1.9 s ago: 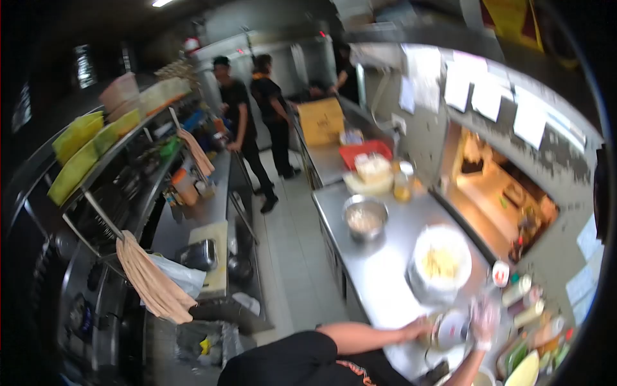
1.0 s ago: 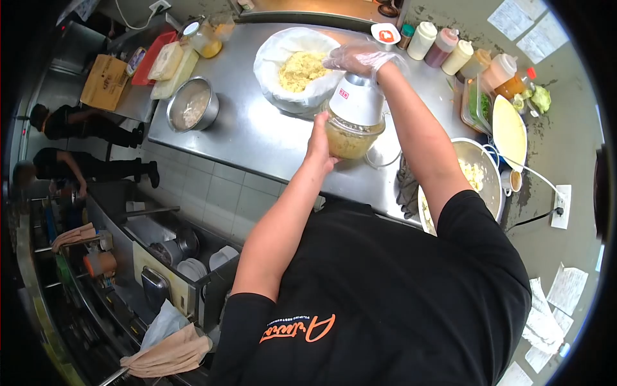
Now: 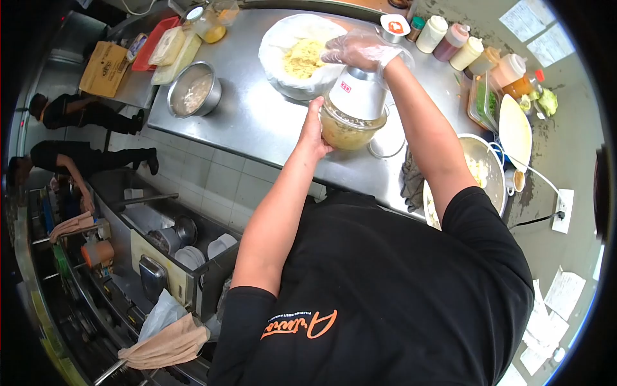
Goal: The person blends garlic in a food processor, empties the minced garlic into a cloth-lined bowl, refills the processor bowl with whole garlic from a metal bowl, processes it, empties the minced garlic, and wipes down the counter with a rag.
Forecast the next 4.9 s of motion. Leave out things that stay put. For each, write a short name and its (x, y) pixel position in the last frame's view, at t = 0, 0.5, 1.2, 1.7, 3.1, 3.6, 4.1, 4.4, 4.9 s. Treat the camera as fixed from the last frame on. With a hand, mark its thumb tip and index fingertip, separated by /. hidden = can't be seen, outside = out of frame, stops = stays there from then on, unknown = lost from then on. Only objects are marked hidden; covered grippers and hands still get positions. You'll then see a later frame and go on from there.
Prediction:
white food processor with glass bowl: (355, 108) (351, 109) (346, 109) (342, 109) (340, 109) (339, 110) (339, 110) (339, 111) (326, 114)
left hand: (323, 98)/(332, 110) (303, 105)/(319, 122) (314, 117)/(327, 127) (310, 121)/(323, 124) (304, 121)/(319, 124) unknown
right hand: (324, 57)/(333, 44) (323, 63)/(328, 45) (315, 63)/(321, 52) (310, 63)/(318, 51) unknown

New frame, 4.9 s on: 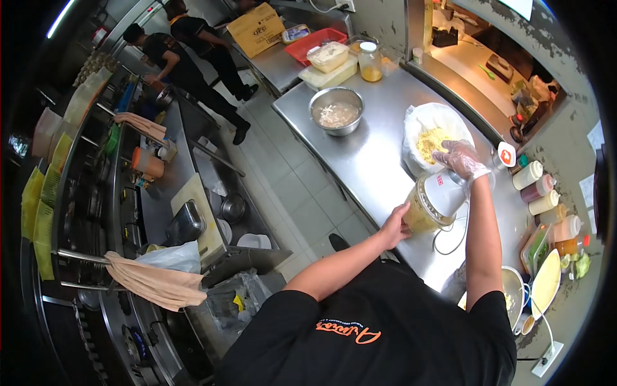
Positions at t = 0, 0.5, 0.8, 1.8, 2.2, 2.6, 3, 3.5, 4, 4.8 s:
left hand: (405, 199)/(411, 205) (402, 201)/(409, 210) (421, 209)/(397, 201) (418, 208)/(398, 203) (415, 207)/(398, 202) (413, 205)/(397, 200) (412, 204)/(397, 200) (410, 204)/(403, 203) (411, 204)/(404, 202) (402, 203)/(399, 201)
right hand: (437, 154)/(447, 145) (434, 150)/(444, 147) (430, 150)/(440, 149) (428, 153)/(437, 152) (429, 153)/(436, 153) (427, 154)/(435, 151) (426, 153)/(434, 153) (425, 154)/(434, 154) (424, 156)/(434, 149) (416, 164)/(427, 161)

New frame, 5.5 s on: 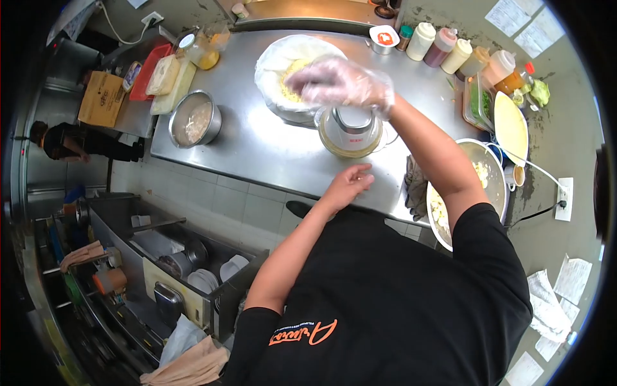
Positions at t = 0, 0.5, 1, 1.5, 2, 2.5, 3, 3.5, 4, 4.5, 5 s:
white food processor with glass bowl: (351, 129) (332, 125) (336, 140) (368, 152) (363, 120) (359, 117) (368, 99) (387, 83) stops
dark gray rag: (415, 187) (415, 187) (415, 187) (416, 174) (417, 162) (417, 151) (404, 130) (396, 160) (347, 142) (404, 161) (311, 195)
left hand: (362, 174)/(362, 169) (325, 125)/(322, 127) (348, 166)/(331, 168) (361, 166)/(344, 167) (336, 126)/(339, 129) (328, 121)/(337, 129) (336, 98)/(343, 105) (359, 91)/(362, 106) (327, 122)/(328, 130) (302, 205)/(307, 215) (307, 198)/(318, 203)
right hand: (305, 97)/(294, 81) (327, 81)/(343, 67) (340, 105)/(354, 94) (376, 114)/(386, 105) (407, 152)/(414, 143) (410, 155)/(425, 144) (401, 131)/(399, 121) (394, 167)/(399, 147) (354, 152)/(352, 135) (405, 165)/(415, 151) (329, 200)/(320, 186)

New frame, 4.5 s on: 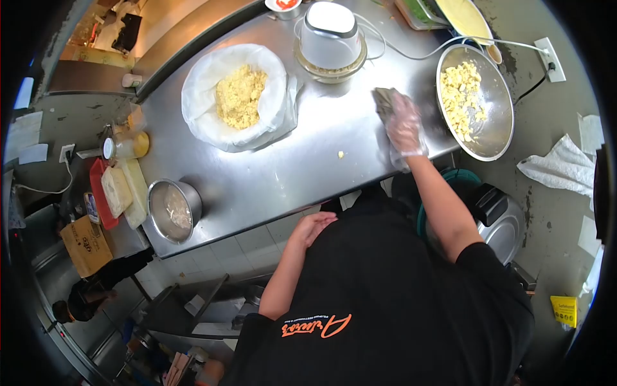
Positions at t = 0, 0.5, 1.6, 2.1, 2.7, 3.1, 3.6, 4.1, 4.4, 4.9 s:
dark gray rag: (389, 108) (329, 205) (263, 175) (256, 234) (276, 228) (283, 201) hidden hidden hidden hidden
left hand: (323, 210)/(333, 214) (323, 201)/(335, 198) (250, 232)/(255, 226) (277, 226)/(278, 218) (337, 328)/(335, 328) outside (374, 329)/(383, 333) (384, 259)/(384, 255) (382, 248)/(382, 248) (384, 248)/(387, 247)
right hand: (394, 113)/(394, 93) (349, 200)/(332, 193) (278, 175)/(261, 162) (263, 227)/(248, 229) (277, 220)/(265, 226) (286, 188)/(265, 193) (296, 229)/(277, 225) (346, 316)/(341, 318) (356, 320)/(354, 325) (362, 313)/(355, 321)

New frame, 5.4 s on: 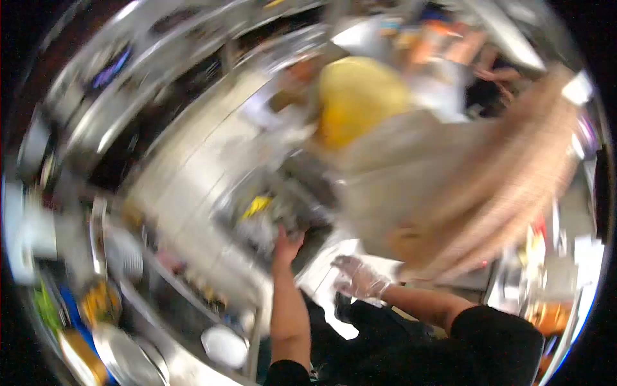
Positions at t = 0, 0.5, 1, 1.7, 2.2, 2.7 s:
left hand: (296, 235)/(276, 223) (301, 286)/(295, 288) (391, 259)/(386, 262) (440, 172)/(431, 176) (527, 167)/(525, 166) (538, 188)/(540, 188)
right hand: (340, 283)/(337, 262) (470, 319)/(460, 328) (504, 290)/(488, 295) (522, 194)/(519, 197) (551, 203)/(550, 204) (551, 195)/(550, 196)

